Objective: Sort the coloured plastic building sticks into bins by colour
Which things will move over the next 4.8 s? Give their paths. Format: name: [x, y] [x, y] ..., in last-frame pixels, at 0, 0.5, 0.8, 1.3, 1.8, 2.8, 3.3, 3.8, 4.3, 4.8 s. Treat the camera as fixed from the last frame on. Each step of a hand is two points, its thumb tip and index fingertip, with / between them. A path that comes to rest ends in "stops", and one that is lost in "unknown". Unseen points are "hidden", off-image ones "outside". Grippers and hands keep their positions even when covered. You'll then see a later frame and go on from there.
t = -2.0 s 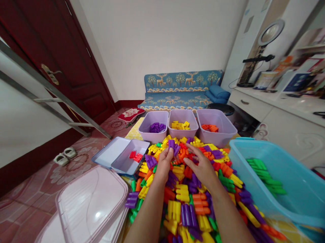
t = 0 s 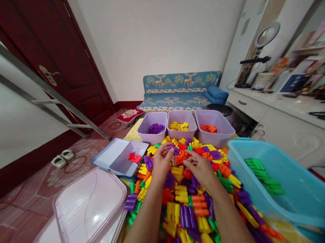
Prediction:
purple stick block: [173, 151] [160, 126] hidden hidden hidden hidden hidden hidden hidden hidden
purple stick block: [149, 163] [149, 163] [149, 163] [149, 163] [149, 163] hidden hidden [178, 160] hidden hidden
left hand: [175, 149]/[172, 145] [164, 125]/[158, 117] [170, 140]/[171, 137] [175, 151]/[177, 149] [182, 159]/[182, 154] [165, 142]/[165, 135] [167, 167]/[165, 160] [184, 165]/[184, 152] [170, 151]/[164, 141] [176, 161]/[176, 156]
right hand: [184, 161]/[183, 151] [185, 161]/[182, 152] [183, 162]/[180, 156] [174, 191]/[163, 186] [185, 161]/[182, 162] [188, 158]/[186, 156] [185, 172]/[183, 160] [185, 171]/[182, 157] [185, 170]/[183, 162] [182, 169]/[181, 162]

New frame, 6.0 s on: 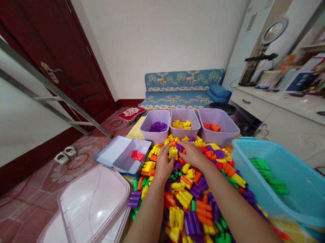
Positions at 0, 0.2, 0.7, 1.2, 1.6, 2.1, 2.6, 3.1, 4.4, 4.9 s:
small purple stick block: [179, 147] [180, 151] [195, 159] [176, 154] [165, 124] hidden hidden hidden hidden hidden
yellow stick block: hidden hidden hidden hidden hidden hidden [187, 156] [194, 153] [191, 157] [192, 159]
left hand: [173, 157]/[173, 146] [173, 156]/[173, 146] [170, 151]/[173, 149] [180, 157]/[181, 151] [166, 130]/[167, 121] [175, 159]/[177, 149] [186, 155]/[185, 154] [180, 151]/[178, 150] [181, 154]/[182, 155] [179, 158]/[183, 155]
right hand: [182, 154]/[177, 144] [181, 158]/[176, 151] [193, 159]/[191, 155] [189, 159]/[187, 151] [192, 157]/[190, 153] [192, 157]/[190, 154] [189, 157]/[188, 151] [192, 157]/[194, 151] [194, 157]/[192, 153] [209, 162]/[204, 155]

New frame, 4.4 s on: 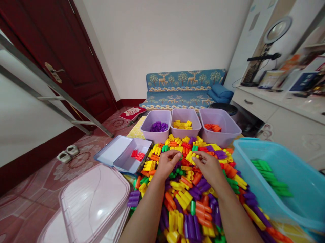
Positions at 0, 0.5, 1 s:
right hand: [194, 157]/[193, 153] [209, 163]/[205, 156] [210, 167]/[211, 158]

